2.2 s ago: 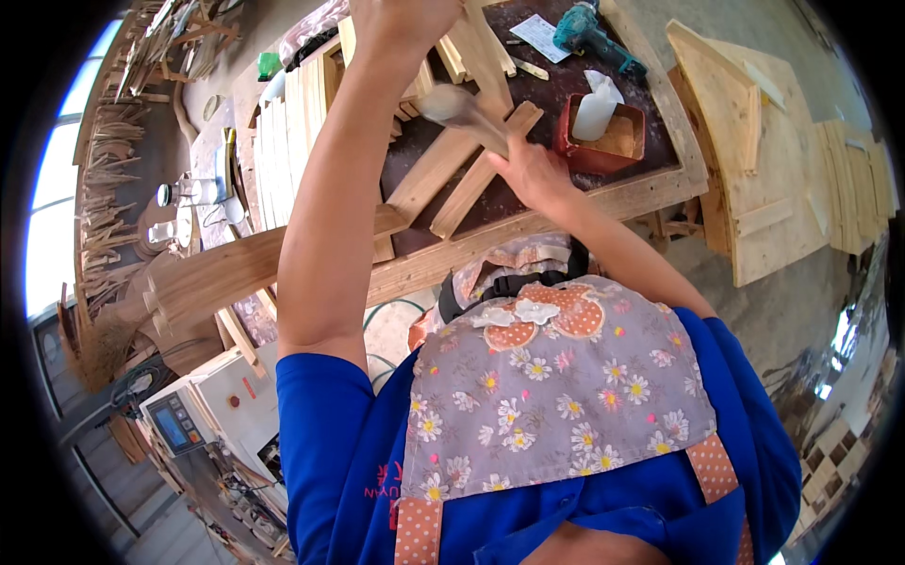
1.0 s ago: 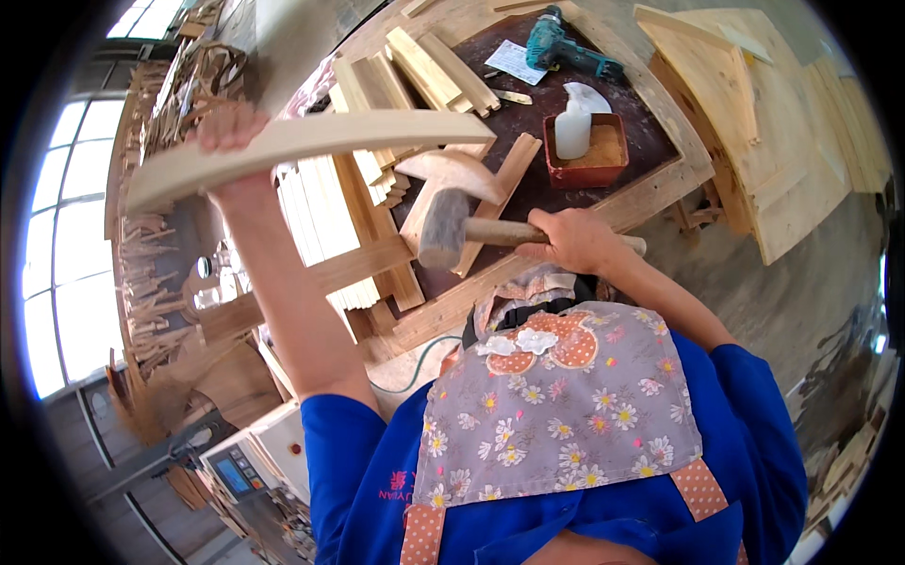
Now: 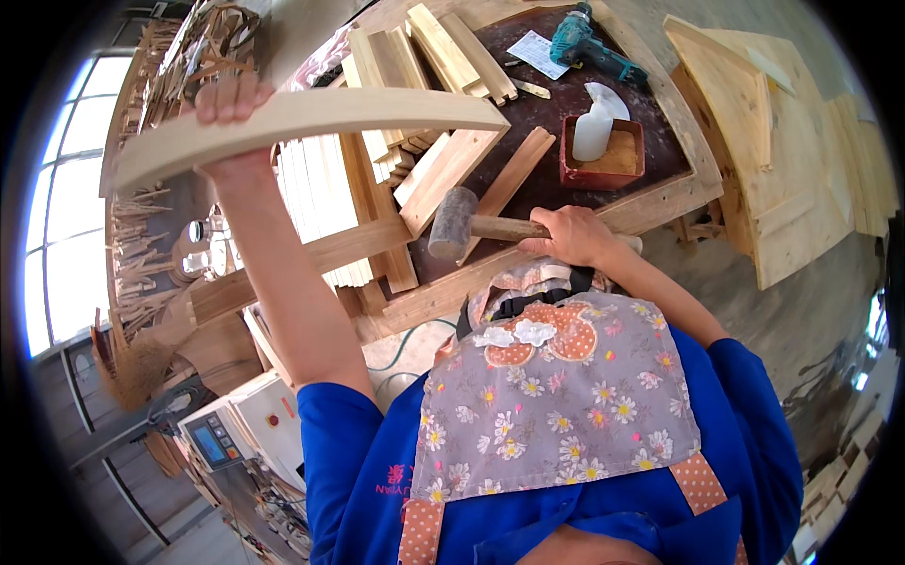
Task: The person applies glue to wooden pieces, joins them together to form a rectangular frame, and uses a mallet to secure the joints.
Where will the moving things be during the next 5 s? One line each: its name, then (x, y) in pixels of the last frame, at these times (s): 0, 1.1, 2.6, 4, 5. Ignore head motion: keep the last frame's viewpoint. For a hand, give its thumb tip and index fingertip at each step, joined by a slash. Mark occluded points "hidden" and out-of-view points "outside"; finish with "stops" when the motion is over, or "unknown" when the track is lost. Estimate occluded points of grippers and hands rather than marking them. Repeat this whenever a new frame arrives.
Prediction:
mallet with grey head and wooden handle: (484, 226) (441, 288) stops
long curved wooden board with tenons: (300, 116) (335, 158) (456, 125) (513, 149) (456, 148)
notched wooden board with a small hole: (450, 172) (444, 245) (383, 248) (395, 243) (391, 245)
long curved wooden board with tenons: (304, 260) (304, 222) (279, 196) (253, 190) (236, 192)
left hand: (184, 101)/(201, 126) (186, 86)/(203, 83) (306, 234)/(318, 239) (275, 215)/(289, 230) (258, 229)/(272, 240)
right hand: (523, 247)/(545, 228) (395, 202)/(398, 185) (465, 53)/(415, 113) (481, 120)/(476, 82) (472, 285)/(430, 162)

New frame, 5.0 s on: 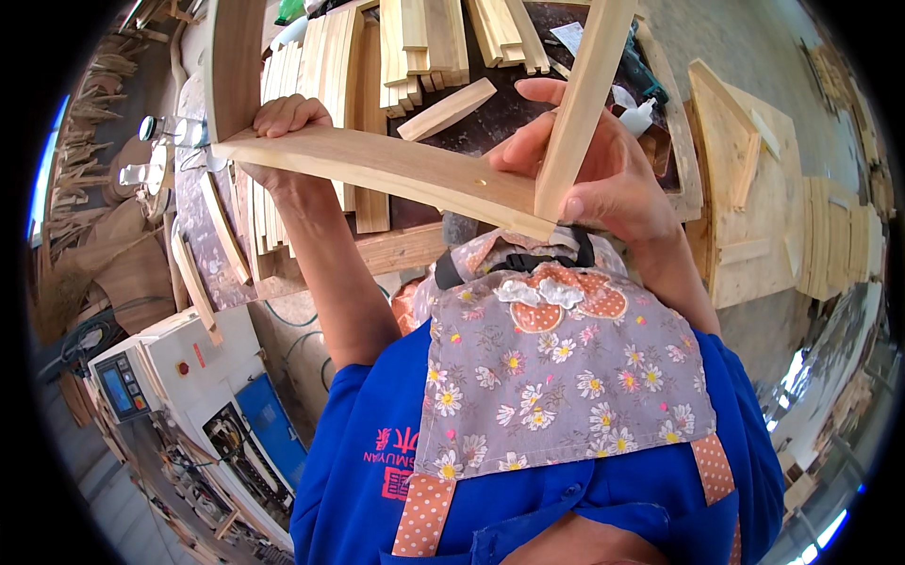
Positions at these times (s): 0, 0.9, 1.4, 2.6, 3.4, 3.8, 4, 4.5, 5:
long curved wooden board with tenons: (591, 78) (474, 80) (444, 83) (515, 95) (652, 214) (651, 289) (645, 282) (636, 265) (668, 221)
notched wooden board with a small hole: (393, 169) (389, 176) (390, 183) (388, 189) (364, 234) (378, 242) (372, 234) (354, 230) (335, 208)
long curved wooden board with tenons: (235, 56) (208, 69) (218, 67) (216, 78) (237, 123) (274, 117) (262, 111) (195, 130) (128, 132)
left hand: (240, 111)/(254, 128) (274, 125)/(292, 146) (289, 125)/(304, 148) (277, 125)/(290, 150) (244, 151)/(251, 168) (265, 161)/(275, 175) (254, 154)/(269, 168) (214, 188)/(230, 196) (169, 156)/(188, 183)
right hand: (565, 215)/(528, 82) (527, 245)/(520, 56) (518, 248)/(514, 56) (631, 137)/outside (658, 208)/(646, 196) (650, 291)/(636, 264) (647, 287)/(636, 256) (649, 280)/(635, 229) (709, 241)/(683, 196)

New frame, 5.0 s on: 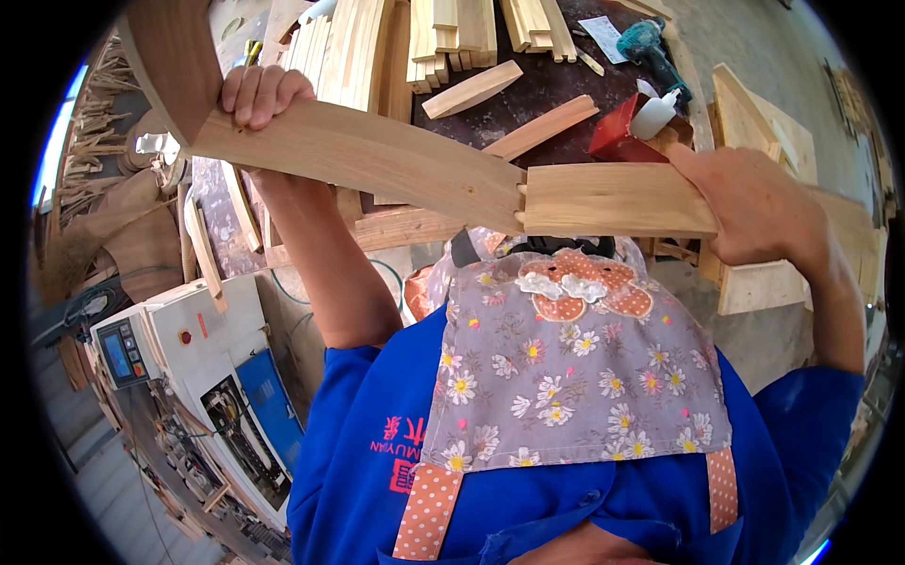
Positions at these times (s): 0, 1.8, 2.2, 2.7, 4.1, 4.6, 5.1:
long curved wooden board with tenons: (686, 201) (680, 124) (723, 30) (574, 23) (585, 33) stops
notched wooden board with a small hole: (365, 155) (371, 101) (301, 131) (341, 161) (449, 119) (440, 119) (444, 172)
long curved wooden board with tenons: (172, 59) hidden (113, 139) (136, 128) (633, 54) (621, 76) (685, 118)
left hand: (208, 88)/(223, 115) (236, 0)/(245, 22) (178, 171)/(200, 177) (190, 157)/(208, 174) (376, 80)/(440, 139) (380, 84)/(417, 153) (391, 110)/(391, 180)
right hand: (725, 223)/(701, 177) (699, 141)/(675, 101) (753, 83)/(733, 28) (603, 46)/(575, 8) (700, 59)/(697, 117) (690, 77)/(681, 136) (729, 85)/(735, 119)

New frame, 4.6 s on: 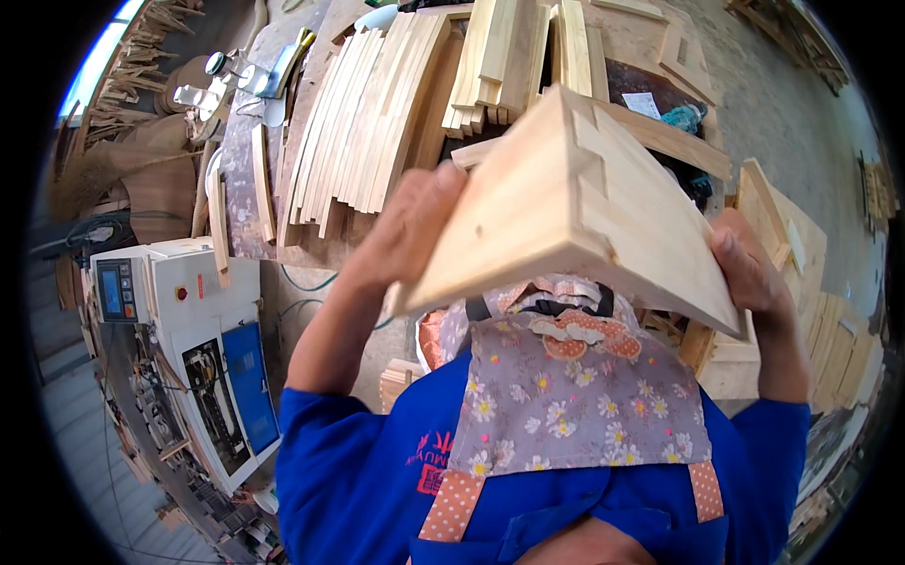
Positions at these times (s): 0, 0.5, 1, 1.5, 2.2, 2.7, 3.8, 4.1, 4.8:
notched wooden board with a small hole: (488, 219) (479, 263) (501, 226) (523, 226) (499, 242) (420, 218) (433, 183) (444, 173) (457, 181)
long curved wooden board with tenons: (658, 219) (702, 268) (677, 217) (703, 221) (710, 249) (748, 240) (636, 174) stops
left hand: (444, 181)/(459, 235) (447, 201)/(429, 249) (464, 178)/(497, 225) (481, 176)/(481, 224) (476, 190)/(458, 211) (430, 178)/(386, 196) (417, 86)/(402, 108) (427, 84)/(414, 104) (439, 90)/(432, 108)
right hand: (718, 236)/(694, 266) (751, 244)/(749, 259) (741, 203)/(736, 249) (732, 206)/(732, 226) (766, 224)/(779, 229) (801, 231)/(826, 248) (649, 119)/(654, 109) (570, 250)/(552, 200) (552, 264)/(530, 223)

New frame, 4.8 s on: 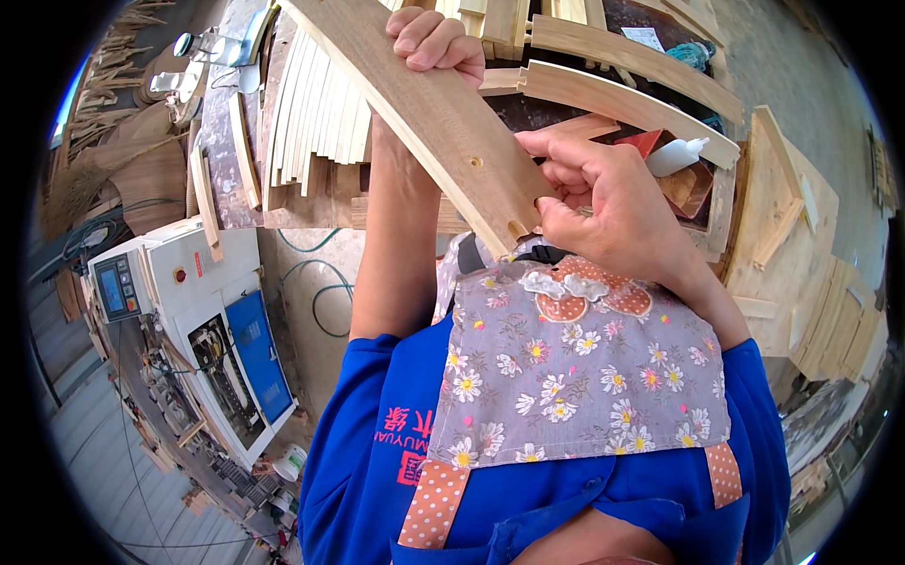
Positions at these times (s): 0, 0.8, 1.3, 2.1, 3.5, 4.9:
notched wooden board with a small hole: (424, 113) (474, 107) (463, 106) (516, 154) (584, 180) (590, 179)
left hand: (393, 15)/(386, 35) (381, 54)/(452, 64) (414, 57)/(461, 46) (476, 126)/(507, 109) (582, 188)/(560, 147) (580, 182)/(563, 151)
right hand: (543, 201)/(514, 154) (547, 181)/(511, 172) (557, 192)/(522, 153) (696, 207)/(697, 198) (695, 205)/(693, 203) (675, 209)/(677, 210)

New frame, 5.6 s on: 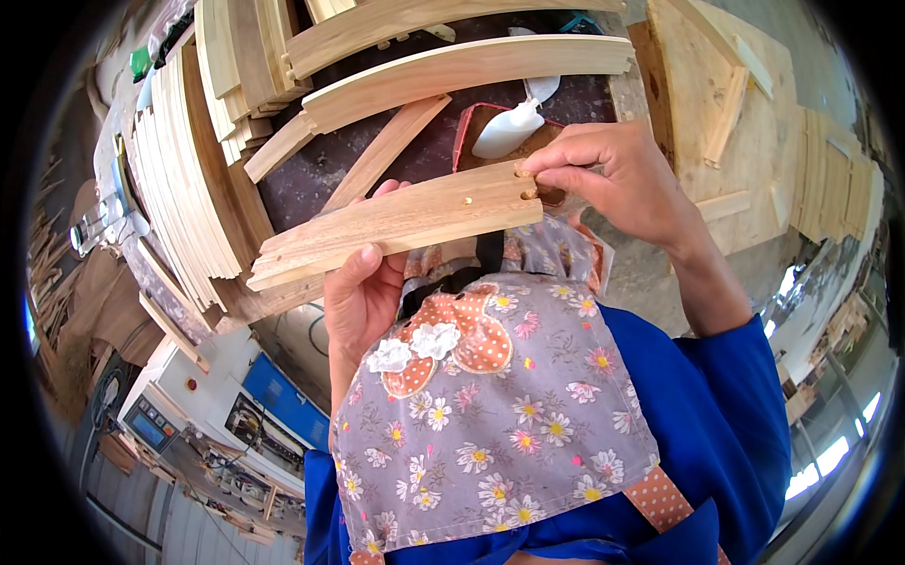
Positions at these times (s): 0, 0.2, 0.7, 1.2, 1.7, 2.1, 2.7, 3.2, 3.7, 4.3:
notched wooden board with a small hole: (398, 220) (400, 219) (403, 222) (403, 223) (404, 225) (402, 226) (404, 227) (391, 229) (378, 230) (397, 220)
right hand: (545, 175)/(537, 164) (556, 168)/(539, 145) (541, 180)/(516, 155) (544, 183)/(520, 148) (549, 208)/(523, 151) (546, 210)/(524, 157) (552, 205)/(527, 159) (559, 171)/(557, 162) (528, 181)/(536, 181) (556, 182)/(548, 172)

